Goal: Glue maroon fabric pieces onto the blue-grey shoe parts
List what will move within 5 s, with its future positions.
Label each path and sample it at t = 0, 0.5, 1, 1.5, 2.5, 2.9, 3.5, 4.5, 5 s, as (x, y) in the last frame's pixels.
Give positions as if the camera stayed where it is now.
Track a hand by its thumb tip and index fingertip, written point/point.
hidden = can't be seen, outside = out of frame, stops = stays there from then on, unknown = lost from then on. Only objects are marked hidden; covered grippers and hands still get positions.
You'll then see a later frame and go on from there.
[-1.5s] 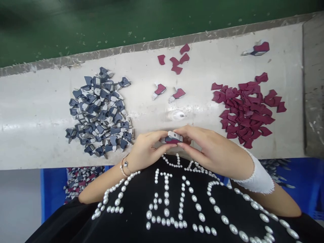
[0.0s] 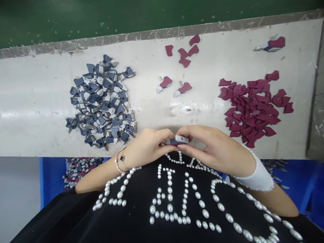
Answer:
blue-grey shoe part with maroon fabric: (177, 140) (175, 136) (171, 135) (158, 139) (147, 79) (154, 74) stops
blue-grey shoe part: hidden hidden hidden hidden hidden (164, 122) (166, 130) (167, 132) (170, 133)
clear plastic glue bottle: (186, 109) (186, 109) (186, 109) (186, 109) hidden hidden (213, 123) (201, 133) (204, 136)
left hand: (178, 149)/(173, 144) (180, 145)/(171, 144) (174, 150)/(177, 131) (159, 147)/(160, 134) (141, 86)/(134, 78) (168, 129)/(170, 116) (176, 144)/(169, 127) (182, 146)/(176, 129) unknown

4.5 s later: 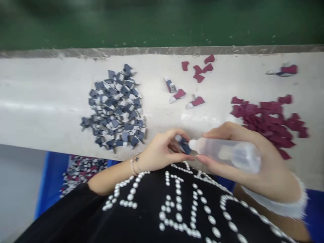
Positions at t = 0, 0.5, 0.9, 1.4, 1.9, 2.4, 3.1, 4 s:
clear plastic glue bottle: (228, 153) (231, 156) (233, 159) (236, 163) (234, 164) (237, 168) (248, 162) (297, 164)

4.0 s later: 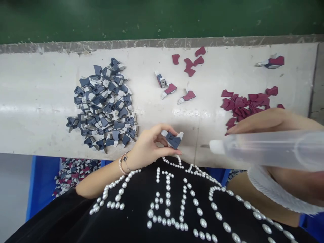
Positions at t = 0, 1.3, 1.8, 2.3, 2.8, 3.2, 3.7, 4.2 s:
blue-grey shoe part: (173, 140) (157, 134) (180, 150) (183, 151) (183, 155) (183, 154) (186, 164) (182, 165)
clear plastic glue bottle: (271, 150) (184, 125) stops
maroon fabric piece: (227, 94) (220, 91) (213, 141) (202, 170) (188, 158) (187, 156) (189, 169) (186, 169)
left hand: (181, 156)/(175, 135) (166, 143)/(158, 130) (187, 162)/(177, 149) (188, 159)/(182, 150) (185, 160)/(182, 154) (187, 163)/(184, 155) (188, 174)/(187, 166) (183, 173)/(183, 166)
right hand: (313, 146)/(238, 130) (214, 92)/(217, 93) (217, 144)/(207, 135) (202, 173)/(201, 167) (193, 162)/(195, 161) (193, 161)/(197, 161) (196, 165)/(189, 166) (193, 167)/(189, 168)

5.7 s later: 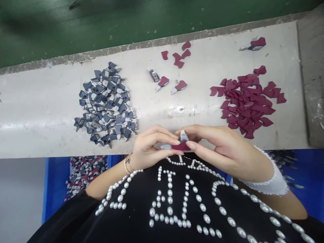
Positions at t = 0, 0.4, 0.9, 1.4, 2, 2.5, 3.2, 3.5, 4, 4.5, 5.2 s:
blue-grey shoe part: (178, 143) (177, 140) (176, 141) (177, 141) (205, 105) (183, 70) (175, 71) stops
blue-grey shoe part: hidden hidden hidden hidden hidden (134, 119) (150, 110) (165, 116) (167, 118) (168, 121) (169, 130)
clear plastic glue bottle: (178, 109) (178, 109) (178, 109) (178, 109) (178, 109) (178, 109) (188, 108) (224, 115) (218, 111) (212, 110) (204, 124)
maroon fabric piece: (181, 146) (179, 142) (178, 146) (190, 131) (208, 108) (189, 86) (175, 69) stops
left hand: (183, 155)/(180, 144) (179, 150)/(176, 138) (180, 146)/(176, 143) (177, 146)/(174, 151) (158, 144)/(161, 128) (135, 119)/(136, 111) (151, 117)/(151, 105) (168, 124)/(172, 109) (175, 128)/(168, 118) (173, 132)/(167, 120) (174, 142)/(173, 128)
right hand: (186, 144)/(180, 144) (187, 146)/(176, 140) (181, 145)/(168, 135) (176, 144)/(176, 144) (201, 104)/(198, 104) (181, 72)/(182, 70) (189, 118)/(181, 102) (213, 125)/(216, 104) (203, 122)/(201, 107) (187, 126)/(192, 107) (175, 136)/(186, 123)

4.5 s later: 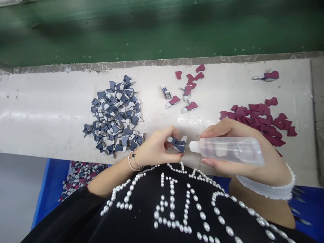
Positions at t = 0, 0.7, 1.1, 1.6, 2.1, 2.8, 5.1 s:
blue-grey shoe part: (178, 143) (178, 153) (178, 152) (179, 152) (180, 151) (179, 150) (177, 151)
clear plastic glue bottle: (229, 150) (219, 162) (218, 166) (219, 165) (223, 176) (230, 168) hidden
left hand: (182, 155)/(177, 142) (183, 167)/(182, 152) (185, 168)/(182, 151) (184, 166)/(182, 151) (182, 164)/(182, 149) (178, 162)/(178, 149) (181, 163)/(176, 149)
right hand: (201, 161)/(208, 142) (188, 167)/(201, 158) (189, 167)/(194, 156) (189, 165)/(196, 157) (191, 174)/(195, 161) (197, 168)/(209, 163) unknown

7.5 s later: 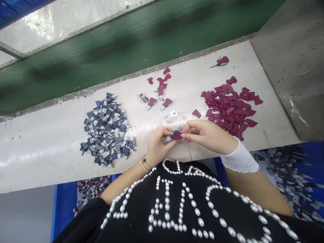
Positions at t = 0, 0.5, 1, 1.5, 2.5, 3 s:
blue-grey shoe part: (174, 135) (171, 137) (172, 137) (170, 141) (169, 144) (172, 145)
maroon fabric piece: (177, 136) (173, 137) (175, 137) (172, 142) (170, 147) (172, 150)
left hand: (178, 139)/(172, 135) (177, 142)/(171, 138) (175, 143)/(170, 140) (176, 151)/(168, 142) (174, 155)/(167, 148) (174, 156)/(170, 150)
right hand: (181, 136)/(183, 137) (178, 136)/(182, 137) (169, 140)/(173, 138) (174, 141)/(171, 137) (176, 147)/(171, 145) (174, 145)/(174, 148)

